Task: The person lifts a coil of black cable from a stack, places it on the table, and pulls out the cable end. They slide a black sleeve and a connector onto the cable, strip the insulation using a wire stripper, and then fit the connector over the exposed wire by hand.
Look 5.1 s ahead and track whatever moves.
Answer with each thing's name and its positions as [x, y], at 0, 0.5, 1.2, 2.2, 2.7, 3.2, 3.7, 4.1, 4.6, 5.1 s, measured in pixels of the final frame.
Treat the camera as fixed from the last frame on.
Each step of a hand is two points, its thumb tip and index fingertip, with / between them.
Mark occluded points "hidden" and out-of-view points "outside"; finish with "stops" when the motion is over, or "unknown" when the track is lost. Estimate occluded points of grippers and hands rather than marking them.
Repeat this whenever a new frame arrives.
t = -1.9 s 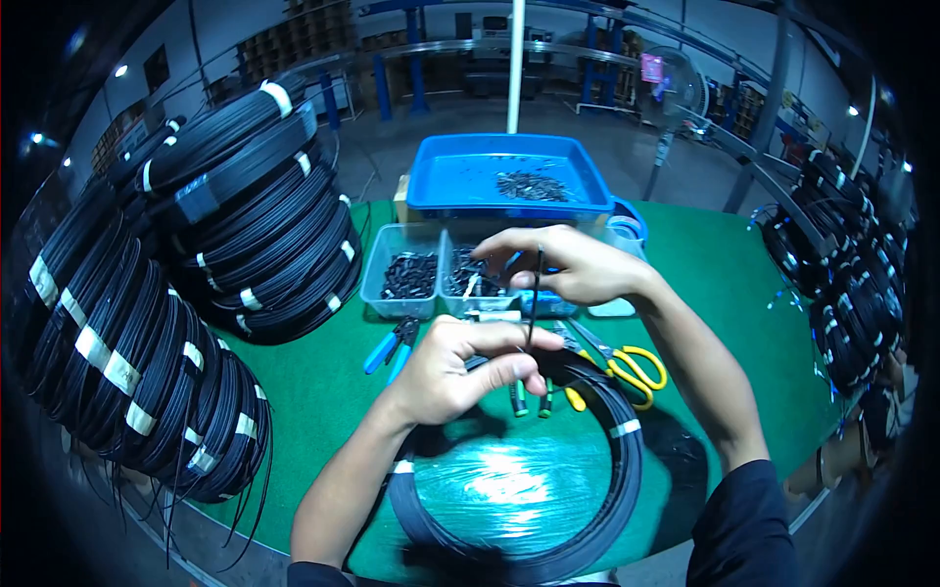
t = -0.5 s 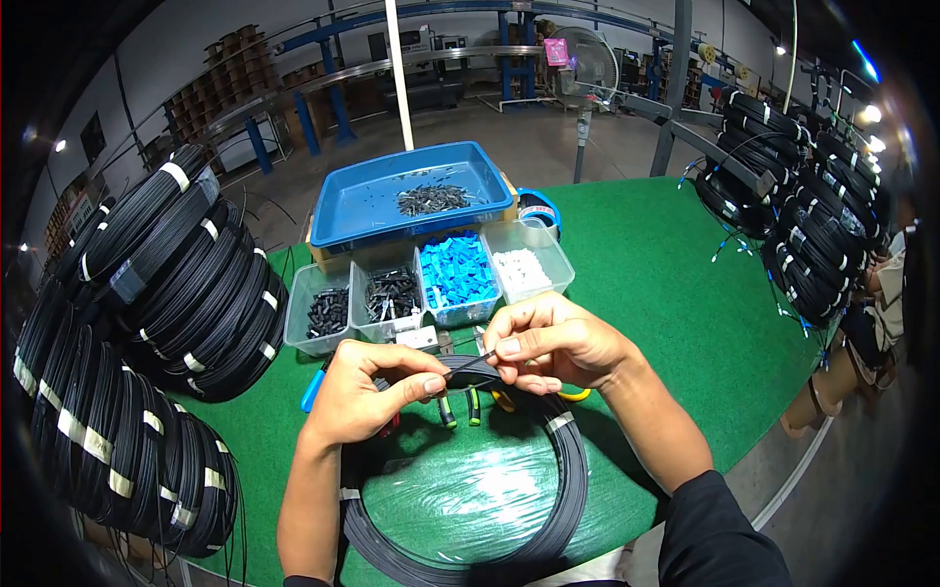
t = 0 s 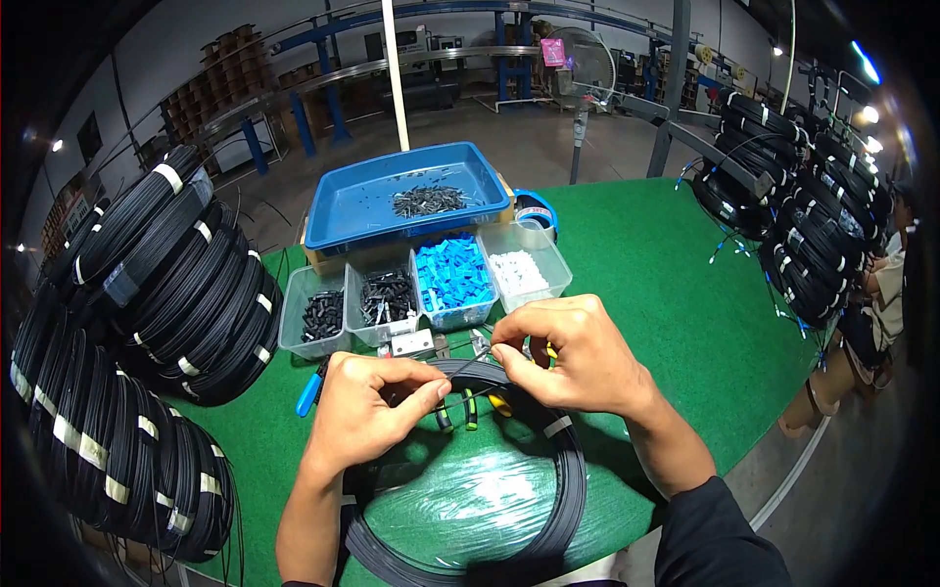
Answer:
coiled black cable with free end: [467, 365] [473, 370] [477, 368] [473, 376] [484, 378] [502, 389] [506, 387] [458, 383] [424, 346] [411, 226]
left hand: [442, 387]/[442, 382] [444, 392]/[443, 383] [454, 391]/[454, 376] [453, 393]/[453, 380] [464, 402]/[462, 391] [482, 415]/[485, 403] [480, 417]/[484, 404] [439, 405]/[439, 391] [417, 363]/[422, 357] [410, 230]/[418, 238]
right hand: [504, 349]/[505, 344] [510, 353]/[498, 354] [504, 353]/[501, 348] [498, 365]/[491, 366] [512, 368]/[506, 358] [531, 374]/[527, 366] [537, 370]/[536, 365] [669, 269]/[658, 268] [572, 287]/[556, 274] [451, 183]/[451, 179]

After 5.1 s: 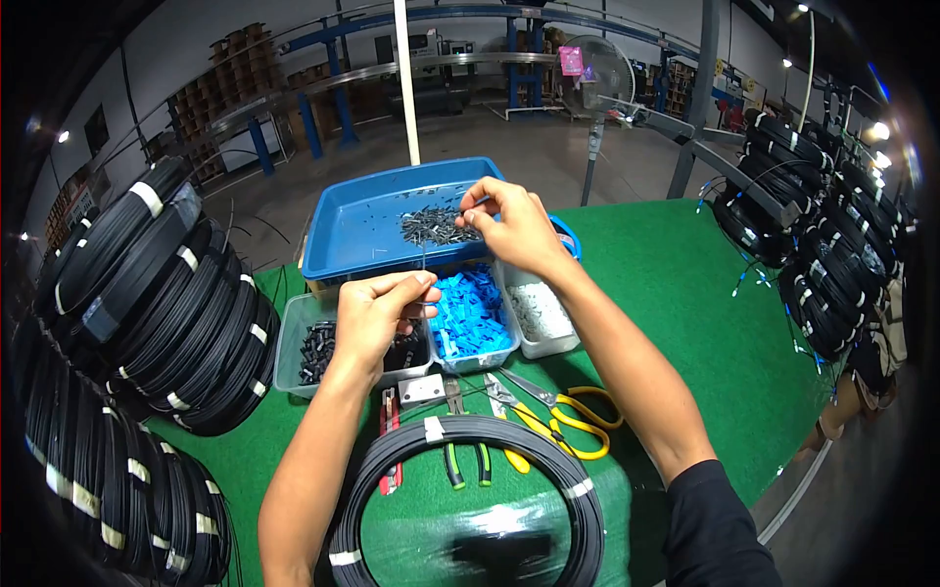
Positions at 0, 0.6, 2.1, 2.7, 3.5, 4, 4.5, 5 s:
coiled black cable with free end: [425, 267] [442, 265] [418, 451] [441, 438] [457, 437] [449, 431] [447, 432] [407, 431]
left hand: [423, 274]/[431, 280] [445, 266]/[450, 273] [413, 443]/[402, 422] [305, 483]/[181, 326] [352, 490]/[232, 326] [365, 467]/[252, 340] [379, 462]/[278, 334] [375, 434]/[267, 320]
right hand: [471, 213]/[470, 209] [457, 200]/[455, 195] [432, 477]/[424, 451] [476, 454]/[478, 458] [490, 445]/[492, 455] [483, 438]/[484, 446] [480, 437]/[482, 447] [443, 444]/[451, 435]

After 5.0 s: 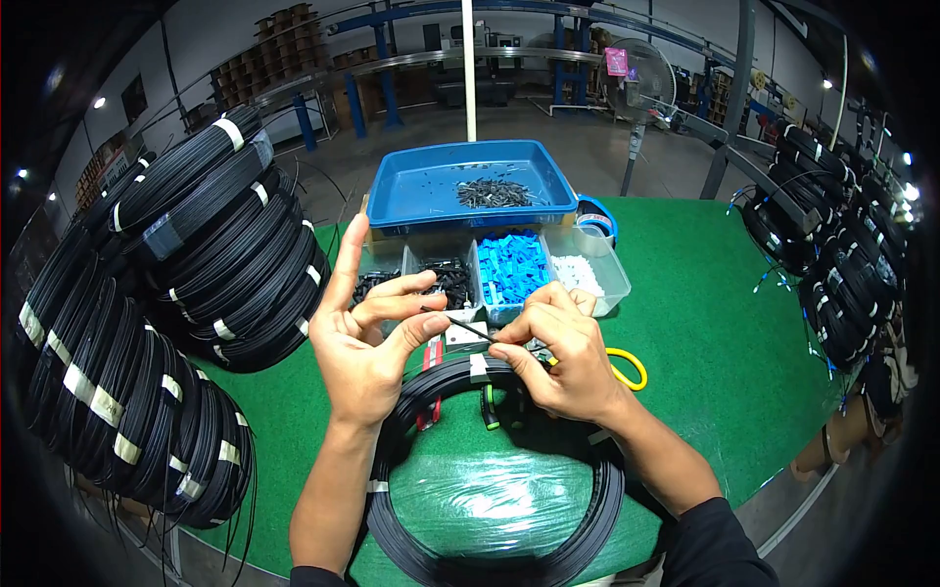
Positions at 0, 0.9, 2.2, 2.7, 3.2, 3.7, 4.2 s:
coiled black cable with free end: [473, 330] [472, 334] [501, 365] [508, 382] [515, 378] [492, 339] [499, 307]
left hand: [452, 319]/[362, 225] [372, 304]/[304, 209] [495, 393]/[513, 389] [497, 395]/[513, 393] [505, 398]/[516, 399] [491, 351]/[468, 337] [493, 320]/[481, 310]
right hand: [499, 352]/[507, 345] [503, 356]/[513, 351] [511, 385]/[512, 322] [522, 389]/[524, 295] [534, 380]/[542, 292] [583, 318]/[580, 301] [570, 370]/[572, 351]

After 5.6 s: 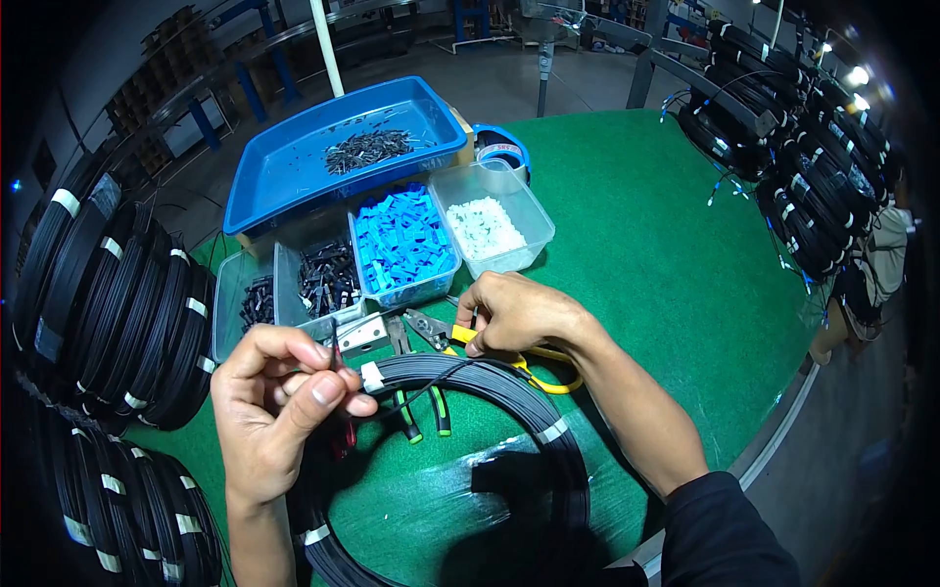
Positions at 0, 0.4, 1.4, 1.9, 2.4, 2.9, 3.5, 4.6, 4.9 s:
coiled black cable with free end: [335, 349] [356, 342] [307, 369] [303, 374] [305, 388] [326, 385] stops
yellow-handled wire stripper: [452, 336] [458, 330] [432, 323] [396, 361] [399, 340] [412, 341] [407, 345] [399, 344] [396, 342]
left hand: [333, 375]/[318, 356] [339, 355]/[324, 339] [307, 414]/[319, 382] [296, 421]/[301, 399] [302, 426]/[307, 407] [320, 427]/[321, 408] [317, 423]/[322, 406] stops
right hand: [475, 353]/[472, 331] [481, 328]/[468, 320] [453, 389]/[478, 267] [492, 380]/[412, 314] [479, 346]/[431, 293] [468, 328]/[427, 314] [449, 345]/[421, 320] [444, 348]/[423, 322] [435, 354]/[424, 323]

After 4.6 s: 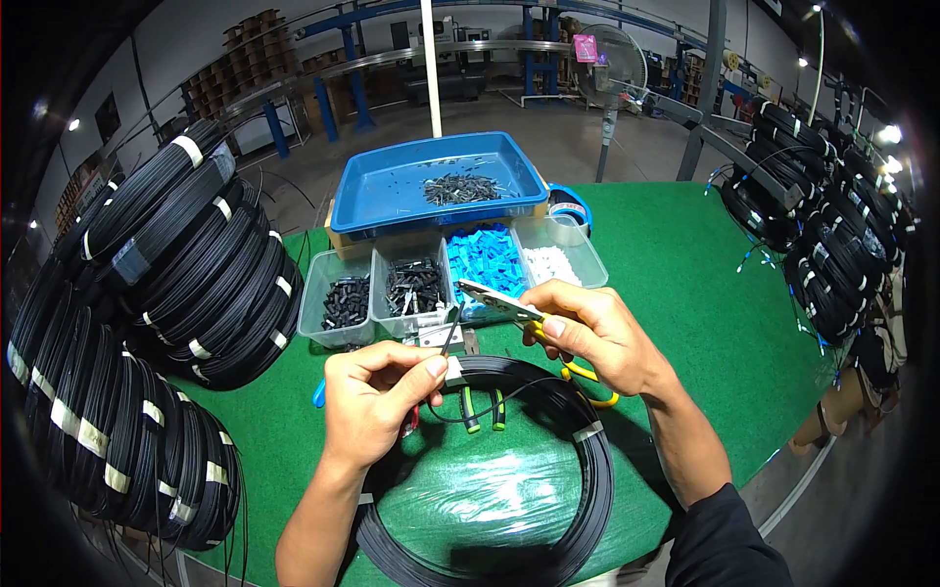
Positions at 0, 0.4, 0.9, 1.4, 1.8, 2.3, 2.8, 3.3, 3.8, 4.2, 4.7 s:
coiled black cable with free end: [448, 338] [448, 337] [449, 337] [449, 338] [454, 340] [457, 341] [457, 343] [447, 257] [456, 226] [459, 229] [438, 268]
yellow-handled wire stripper: [523, 311] [521, 309] [522, 310] [524, 310] [529, 311] [538, 308] [548, 289] [547, 192] [522, 182] stops
left hand: [439, 364]/[444, 356] [439, 364]/[445, 355] [440, 364]/[445, 356] [442, 364]/[445, 356] [448, 367]/[446, 364] [450, 369]/[448, 365] [448, 371]/[448, 363] [441, 262]/[446, 269] [452, 237]/[455, 243] [455, 241]/[456, 246] [435, 276]/[438, 281]
right hand: [543, 324]/[523, 312] [539, 326]/[523, 314] [540, 325]/[526, 315] [537, 327]/[526, 313] [531, 337]/[516, 317] [547, 331]/[523, 313] [552, 314]/[539, 305] [555, 219]/[551, 210] [525, 200]/[528, 200] [515, 202]/[519, 205] [517, 192]/[525, 200]

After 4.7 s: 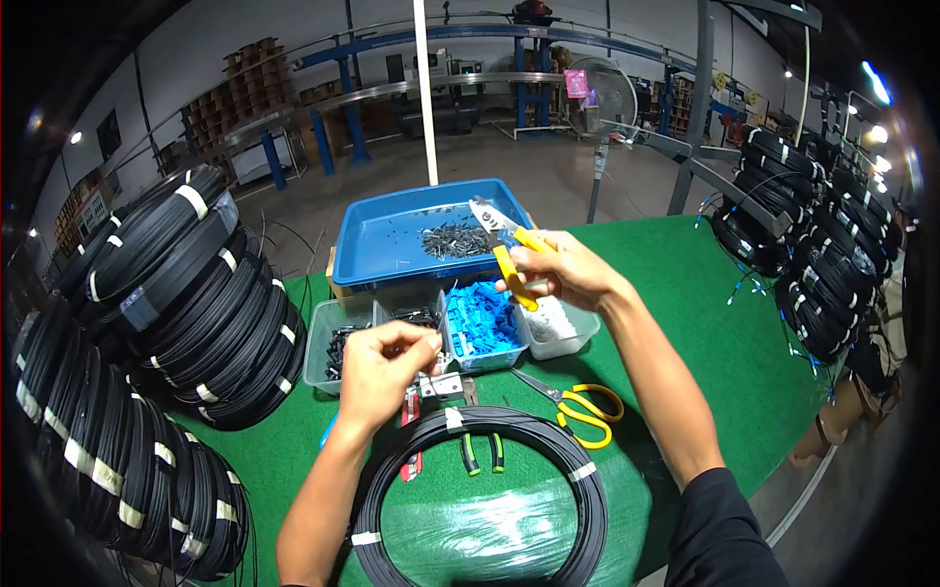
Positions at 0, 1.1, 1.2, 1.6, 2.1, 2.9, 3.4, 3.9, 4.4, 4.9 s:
coiled black cable with free end: [439, 332] [467, 404] [466, 400] stops
yellow-handled wire stripper: [510, 245] [545, 377] [545, 377] [539, 373] [534, 378] [525, 378] [523, 376] [523, 374] [524, 374] [531, 374]
left hand: [437, 340]/[440, 343] [452, 431]/[448, 428] [451, 429]/[448, 426] [451, 424]/[448, 423] [453, 422]/[450, 415] stops
right hand: [512, 256]/[520, 261] [566, 377]/[536, 393] [565, 374]/[543, 396] [558, 373]/[556, 394] [550, 382]/[555, 396] [541, 388]/[557, 399] [540, 387]/[560, 401] [538, 387]/[561, 401] [539, 387]/[560, 400] [539, 387]/[568, 395]

